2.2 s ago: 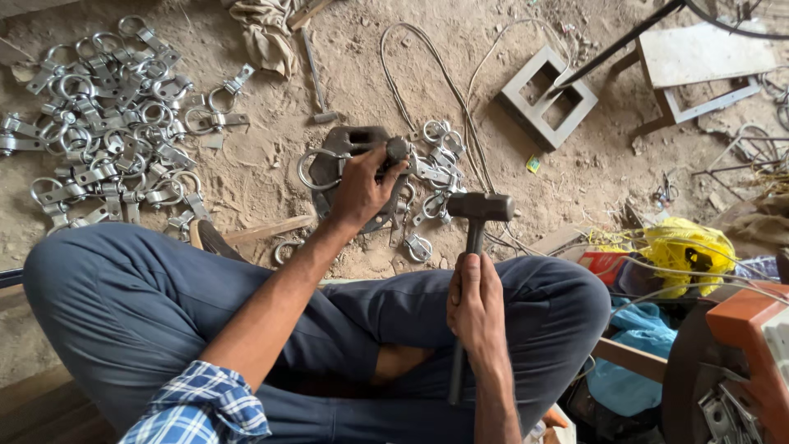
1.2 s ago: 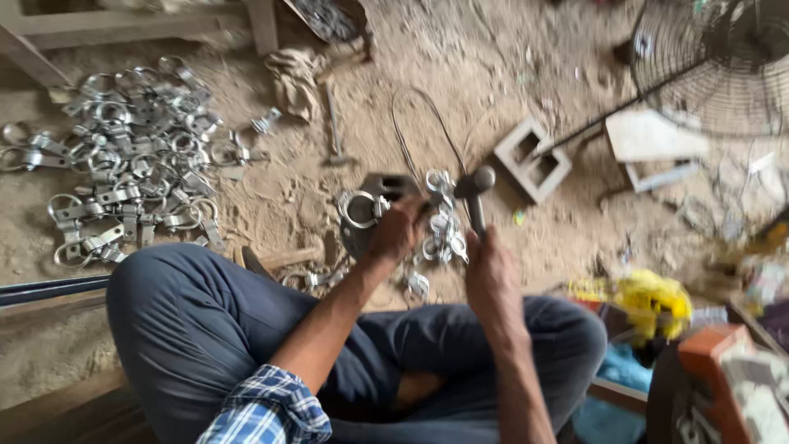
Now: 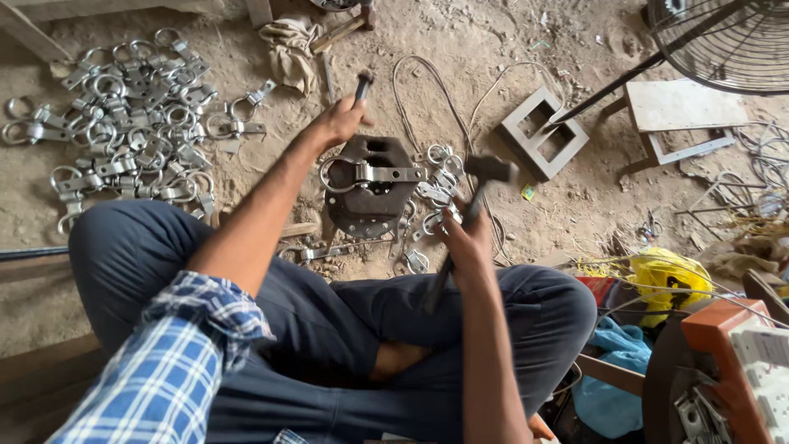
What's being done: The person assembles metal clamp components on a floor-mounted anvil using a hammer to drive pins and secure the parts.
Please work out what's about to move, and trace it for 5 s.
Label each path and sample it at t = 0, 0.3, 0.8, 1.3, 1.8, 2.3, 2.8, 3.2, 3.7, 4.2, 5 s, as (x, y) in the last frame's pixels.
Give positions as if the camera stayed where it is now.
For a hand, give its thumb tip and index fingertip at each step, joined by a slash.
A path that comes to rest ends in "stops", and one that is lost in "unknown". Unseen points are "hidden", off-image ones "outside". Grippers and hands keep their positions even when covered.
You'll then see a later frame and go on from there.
small sledge hammer: (473, 207) (442, 187) (430, 174) (418, 164) (468, 183) (467, 201) (418, 186) (421, 194) (424, 195) (450, 207) (449, 193)
steel chisel punch: (361, 91) (344, 103) (309, 148) (319, 182) (319, 113) (389, 175) (398, 158) (377, 146) (287, 437) (271, 433) (271, 433)
metal strap clamp with ring: (367, 174) (367, 174) (367, 174) (371, 190) (360, 160) (342, 151) (386, 194) (379, 200) (362, 177) (381, 197) (371, 178)
left hand: (362, 97)/(365, 101) (344, 117)/(351, 134) (321, 152)/(329, 161) (338, 214)/(317, 195) (337, 130)/(317, 125) (364, 173)/(371, 172) (387, 178)/(382, 174) (374, 158)/(372, 168) outside/(262, 436) (352, 211)/(364, 177) (367, 186)/(351, 178)
right hand: (444, 212)/(456, 197) (415, 197)/(424, 188) (408, 188)/(420, 162) (413, 194)/(413, 181) (447, 212)/(460, 177) (441, 217)/(447, 202) (377, 210)/(400, 202) (383, 209)/(407, 204) (387, 202)/(412, 202) (425, 205)/(437, 209) (436, 196)/(432, 205)

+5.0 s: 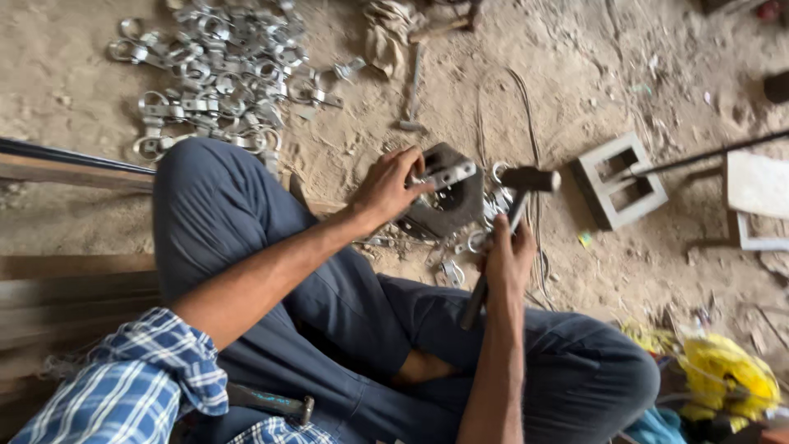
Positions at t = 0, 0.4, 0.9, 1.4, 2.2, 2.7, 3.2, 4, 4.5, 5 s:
small sledge hammer: (513, 218) (504, 204) (482, 182) (480, 193) (486, 192) (490, 195) (508, 186) (574, 176) (523, 176) (515, 180)
metal strap clamp with ring: (439, 179) (429, 184) (424, 182) (428, 183) (422, 186) (421, 185) (424, 182) (424, 184) (427, 189) (424, 182)
left hand: (432, 186)/(417, 173) (420, 179)/(407, 179) (422, 181)/(408, 184) (428, 180)/(407, 173) (409, 209)/(406, 162) (409, 205)/(411, 168) (411, 205)/(404, 171) (408, 206)/(407, 182) (410, 198)/(405, 183) (407, 179)/(404, 187)
right hand: (498, 217)/(491, 225) (497, 209)/(486, 223) (466, 197)/(471, 201) (465, 209)/(476, 215) (491, 208)/(495, 213) (500, 201)/(502, 222) (511, 191)/(517, 202) (530, 199)/(544, 189) (527, 184)/(524, 194) (519, 195)/(525, 196)

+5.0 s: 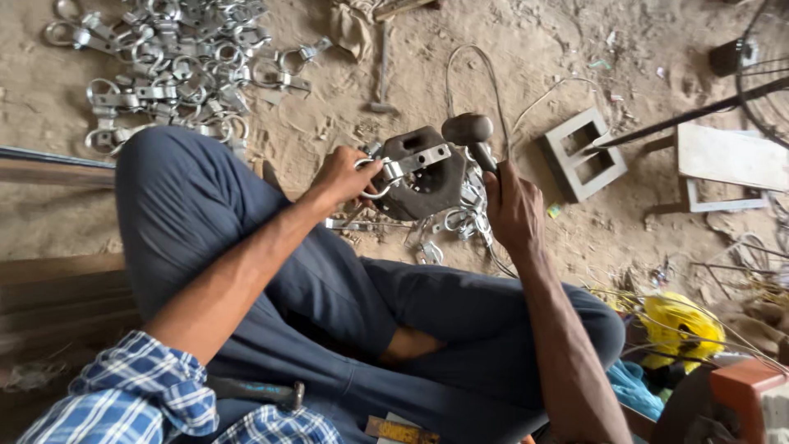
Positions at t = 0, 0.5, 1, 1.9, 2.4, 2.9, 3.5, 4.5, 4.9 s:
small sledge hammer: (487, 160) (476, 169) (507, 150) (550, 153) (524, 151) (489, 156) (490, 163) (486, 162) (532, 204)
steel chisel punch: (258, 392) (258, 392) (258, 392) (258, 392) (258, 392) (262, 393) (443, 150) (451, 168) (453, 177)
metal strap clamp with ring: (398, 169) (401, 183) (403, 178) (414, 164) (412, 165) (414, 166) (419, 168) (400, 160) (405, 169)
left hand: (381, 167)/(379, 175) (384, 170)/(373, 177) (381, 171)/(375, 182) (383, 149)/(392, 136) (254, 364)/(244, 351) (235, 410)/(254, 385) (458, 167)/(451, 157) (464, 184)/(454, 174) (460, 186)/(457, 177)
right hand: (492, 175)/(498, 176) (479, 184)/(485, 181) (502, 173)/(505, 165) (553, 164)/(534, 190) (521, 160)/(508, 179) (469, 177)/(478, 178) (464, 181)/(477, 185) (470, 175)/(473, 186) (521, 224)/(510, 232)

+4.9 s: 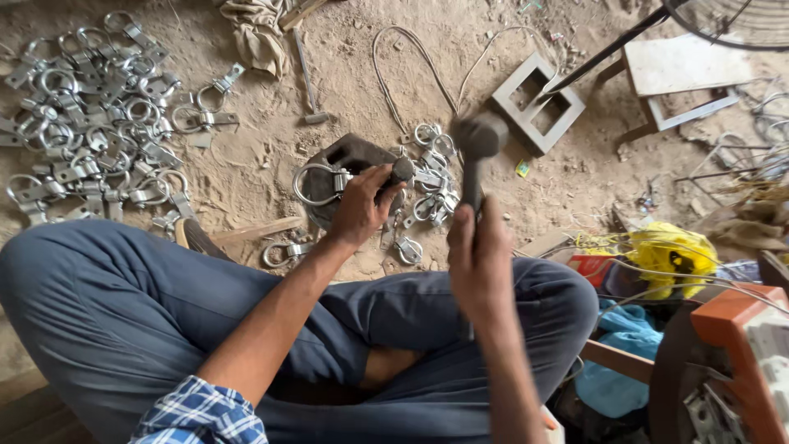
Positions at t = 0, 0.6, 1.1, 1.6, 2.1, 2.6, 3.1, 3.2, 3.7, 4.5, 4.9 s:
small sledge hammer: (472, 189) (420, 230) (484, 149) (448, 162) (443, 161) (446, 163) (446, 165) (445, 165) (452, 159) (509, 247) (572, 131)
steel chisel punch: (396, 176) (397, 196) (375, 171) (377, 168) (383, 163) (381, 160) (390, 160) (392, 162) (399, 167) (376, 185) (395, 163)
metal strap clamp with ring: (340, 181) (340, 181) (340, 181) (358, 177) (351, 174) (352, 173) (351, 172) (351, 173) (343, 175) stops
left hand: (405, 184)/(402, 174) (402, 196)/(398, 179) (390, 177)/(391, 170) (393, 172)/(391, 164) (397, 170)/(395, 163) (399, 169)/(398, 166) (404, 172)/(401, 166) (405, 172)/(402, 166) (408, 176)/(402, 165) (389, 153)/(388, 148) (396, 173)/(398, 162)
right hand: (465, 213)/(460, 223) (502, 273)/(490, 270) (447, 164)/(462, 173) (410, 173)/(422, 178) (406, 169)/(424, 177) (408, 171)/(426, 177) (409, 173)/(425, 182) (408, 172)/(424, 181) (436, 161)/(429, 180) (452, 247)/(452, 235) (527, 200)/(509, 225)

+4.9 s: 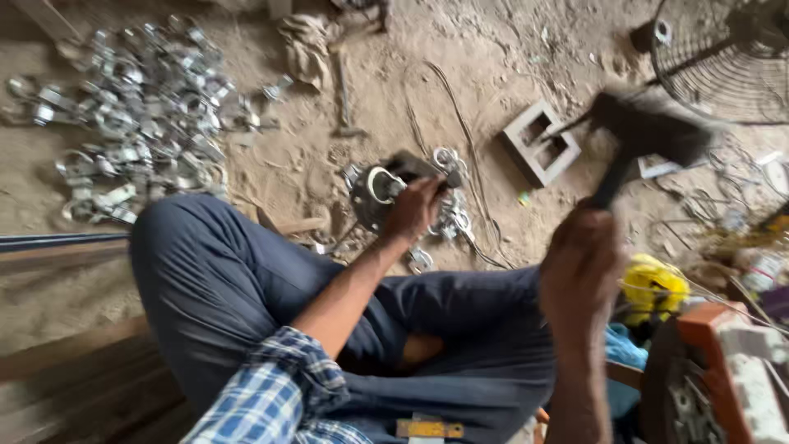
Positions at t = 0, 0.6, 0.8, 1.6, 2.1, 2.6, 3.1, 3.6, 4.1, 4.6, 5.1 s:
small sledge hammer: (623, 166) (480, 196) (485, 193) (479, 192) (478, 190) (480, 192) (479, 191) (477, 193) (483, 189) (482, 193) (514, 191)
steel chisel punch: (445, 184) (430, 181) (433, 182) (441, 181) (437, 179) (441, 181) (439, 180) (447, 183) (443, 181) (444, 182) (446, 189)
metal strap clamp with ring: (398, 186) (410, 199) (407, 197) (400, 192) (401, 191) (407, 193) (404, 191) (401, 190) (403, 186) (403, 190) (401, 195)
left hand: (443, 193)/(443, 184) (444, 186)/(443, 181) (446, 188)/(443, 182) (458, 191)/(454, 183) (451, 189)/(449, 185) (459, 191)/(454, 181) (456, 191)/(453, 183) (462, 191)/(457, 184) (462, 191)/(457, 185) (461, 193)/(458, 187) (460, 199)/(456, 191)
right hand: (586, 214)/(564, 234) (454, 200)/(463, 206) (453, 200)/(464, 206) (452, 198)/(465, 204) (451, 197)/(462, 205) (453, 196)/(466, 203) (452, 197)/(463, 204) (450, 195)/(459, 204) (456, 196)/(464, 203) (454, 198)/(466, 206) (513, 199)/(493, 212)

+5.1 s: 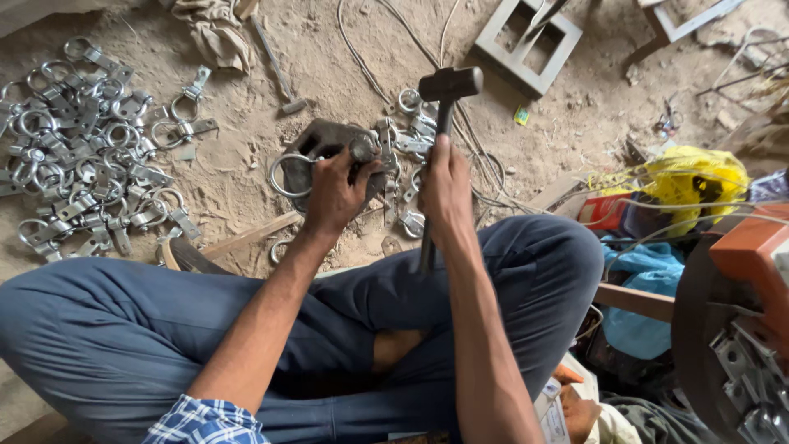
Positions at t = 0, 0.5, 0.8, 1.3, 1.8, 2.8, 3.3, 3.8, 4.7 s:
small sledge hammer: (443, 131) (430, 177) (428, 189) (464, 208) (426, 159) (426, 150) (425, 149) (427, 149) (424, 161)
steel chisel punch: (360, 154) (369, 159) (374, 172) (361, 138) (336, 144) (353, 148) (351, 146) (353, 145) (364, 160)
left hand: (380, 162)/(376, 151) (378, 166)/(377, 164) (373, 173)/(373, 161) (371, 146)/(371, 145) (359, 147)/(357, 141) (372, 157)/(370, 146) (375, 157)/(370, 144) (379, 154)/(373, 143) (378, 167)/(374, 153)
right hand: (444, 141)/(425, 165) (436, 226)/(431, 252) (412, 224)/(421, 240) (454, 212)/(446, 229) (391, 162)/(403, 169) (389, 158)/(403, 166) (393, 157)/(406, 165) (395, 157)/(407, 165) (422, 200)/(427, 213)

